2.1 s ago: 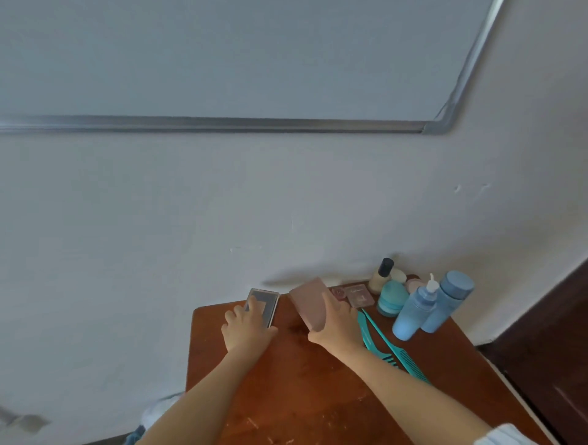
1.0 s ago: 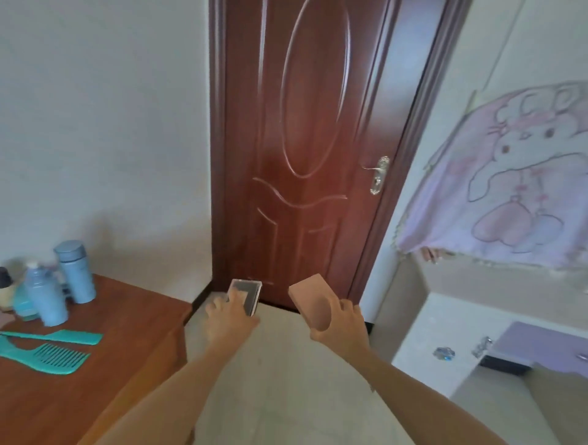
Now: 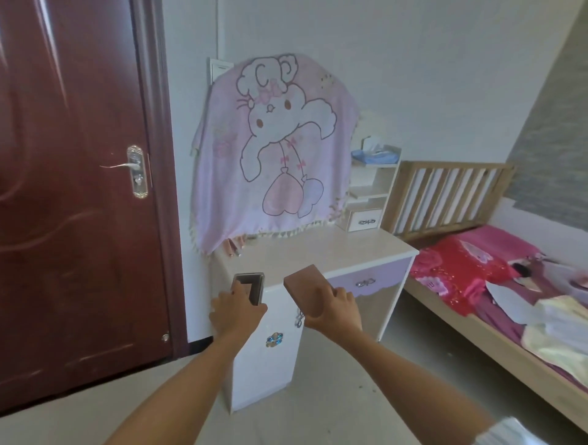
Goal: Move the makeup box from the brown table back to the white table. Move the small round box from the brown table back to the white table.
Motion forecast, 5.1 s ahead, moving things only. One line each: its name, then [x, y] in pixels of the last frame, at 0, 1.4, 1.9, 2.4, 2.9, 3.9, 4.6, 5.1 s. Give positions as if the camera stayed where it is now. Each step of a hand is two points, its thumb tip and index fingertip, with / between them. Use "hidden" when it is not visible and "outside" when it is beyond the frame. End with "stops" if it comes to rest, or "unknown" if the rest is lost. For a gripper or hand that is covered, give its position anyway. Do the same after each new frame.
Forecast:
black makeup case with clear rim: [248, 288] [273, 242] [266, 239] [262, 239] [265, 239] [265, 239] hidden hidden
pinkish-brown makeup palette: [309, 289] [301, 234] [285, 231] [280, 229] [286, 220] [320, 219] hidden hidden
left hand: [262, 303]/[236, 286] [282, 246]/[267, 243] [274, 242]/[260, 240] [266, 239]/[256, 239] [265, 235]/[254, 234] [254, 316]/[225, 317] unknown
right hand: [305, 316]/[321, 287] [300, 248]/[303, 242] [283, 241]/[288, 238] [277, 244]/[282, 239] [282, 234]/[281, 227] [260, 273]/[240, 259] outside outside

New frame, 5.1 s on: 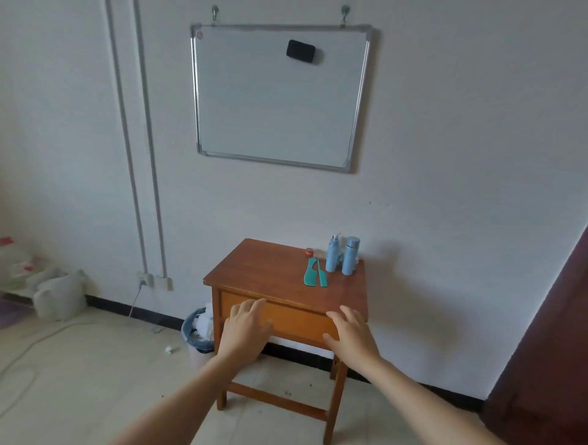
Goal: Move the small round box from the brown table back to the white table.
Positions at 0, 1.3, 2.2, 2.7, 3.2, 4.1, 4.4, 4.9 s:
small round red box: [309, 252] [309, 252] [301, 252] [296, 251] [276, 250] [301, 262] [336, 280] [445, 443]
small clear square blush compact: hidden [319, 255] [319, 255] [319, 253] [314, 251] [321, 264] [358, 302] outside
left hand: [269, 314]/[265, 292] [275, 248]/[275, 243] [308, 249]/[315, 247] [292, 250]/[296, 251] [273, 248]/[278, 248] [303, 261]/[309, 258] [339, 280]/[347, 278] outside
right hand: [321, 329]/[326, 307] [296, 260]/[300, 255] [302, 274]/[308, 266] [302, 271]/[313, 266] [309, 254]/[314, 253] [310, 284]/[320, 264] [347, 324]/[359, 299] outside

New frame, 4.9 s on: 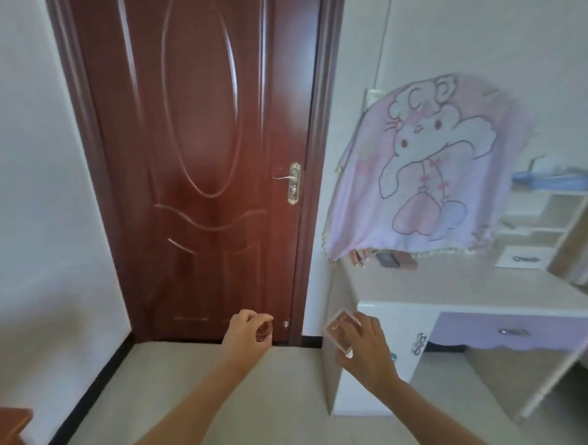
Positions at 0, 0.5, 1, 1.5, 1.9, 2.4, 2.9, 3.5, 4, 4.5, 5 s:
small round red box: [264, 330] [384, 302] [471, 302] [483, 295] [423, 278] [402, 272] [401, 271] [401, 271] hidden hidden hidden
small clear square blush compact: [343, 331] [460, 323] [552, 329] [540, 304] [478, 279] [422, 271] [420, 268] [429, 266] hidden hidden hidden
left hand: [269, 329]/[271, 314] [388, 305]/[390, 300] [472, 304]/[475, 298] [482, 298]/[476, 289] [425, 282]/[417, 275] [402, 273]/[395, 266] [401, 271]/[392, 264] [409, 293]/[387, 296] outside outside outside
right hand: [343, 357]/[338, 322] [455, 358]/[457, 321] [538, 361]/[545, 337] [532, 337]/[529, 311] [474, 298]/[470, 286] [417, 278]/[415, 274] [418, 269]/[415, 268] [421, 304]/[413, 292] [410, 374]/[388, 367] outside outside

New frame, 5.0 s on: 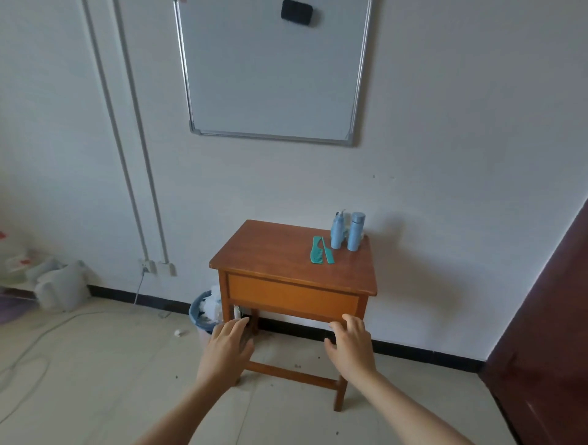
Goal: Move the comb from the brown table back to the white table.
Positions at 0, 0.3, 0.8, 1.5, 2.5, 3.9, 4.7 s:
teal wide-tooth comb: [316, 250] [316, 250] [316, 250] [316, 250] [307, 247] [361, 229] outside
teal tail comb: [327, 251] [327, 251] [327, 251] [327, 251] [325, 250] [382, 252] hidden
left hand: [251, 334]/[247, 312] [246, 312]/[243, 303] [270, 262]/[267, 253] [301, 248]/[299, 243] [307, 251]/[299, 246] [347, 246]/[353, 235] outside
right hand: [323, 336]/[327, 323] [320, 312]/[322, 302] [319, 256]/[322, 251] [330, 254]/[332, 250] [320, 271]/[322, 259] [372, 276]/[393, 263] unknown

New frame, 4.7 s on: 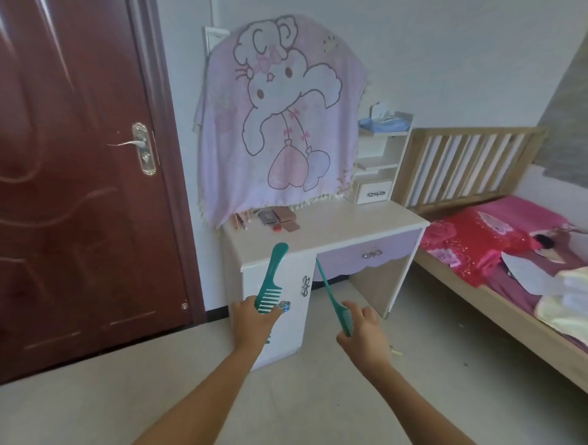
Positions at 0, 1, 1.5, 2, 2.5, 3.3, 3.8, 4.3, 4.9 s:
teal wide-tooth comb: [270, 280] [318, 228] [316, 222] [304, 215] stops
teal tail comb: [334, 303] [355, 241] [338, 227] [321, 219] [308, 218] stops
left hand: [280, 308]/[268, 314] [326, 239]/[315, 240] [323, 230]/[313, 233] [311, 220]/[300, 223] [311, 232]/[301, 226] [302, 256]/[283, 258] outside outside unknown
right hand: [344, 330]/[342, 300] [358, 249]/[356, 239] [345, 232]/[339, 225] [324, 222]/[321, 217] [311, 223]/[309, 221] [298, 243]/[285, 241] [348, 345]/[320, 345] [284, 443]/outside outside

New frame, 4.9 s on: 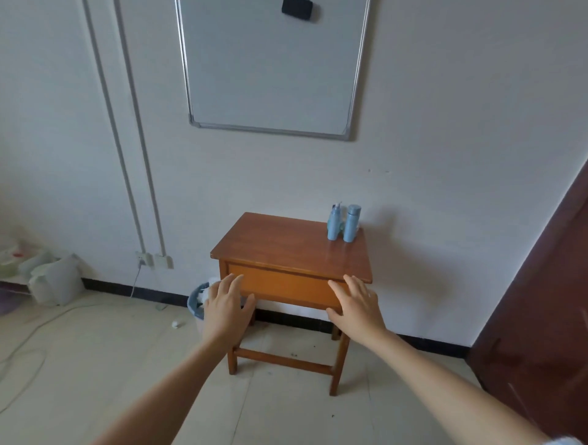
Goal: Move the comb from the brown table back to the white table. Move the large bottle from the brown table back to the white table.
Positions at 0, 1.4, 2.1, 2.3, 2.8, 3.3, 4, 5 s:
blue pump bottle: [334, 224] [334, 224] [335, 223] [335, 222] [360, 226] [443, 275] outside hidden
blue bottle with wide cap: [351, 223] [351, 223] [351, 223] [351, 222] [380, 234] [466, 299] hidden hidden
left hand: [251, 291]/[240, 272] [330, 223]/[322, 214] [339, 220]/[335, 213] [338, 220]/[335, 213] [361, 226]/[363, 216] [439, 276]/[454, 261] outside unknown
right hand: [326, 304]/[330, 275] [353, 221]/[362, 206] [345, 221]/[354, 212] [346, 218]/[355, 210] [373, 231]/[385, 218] [453, 291]/[494, 269] unknown

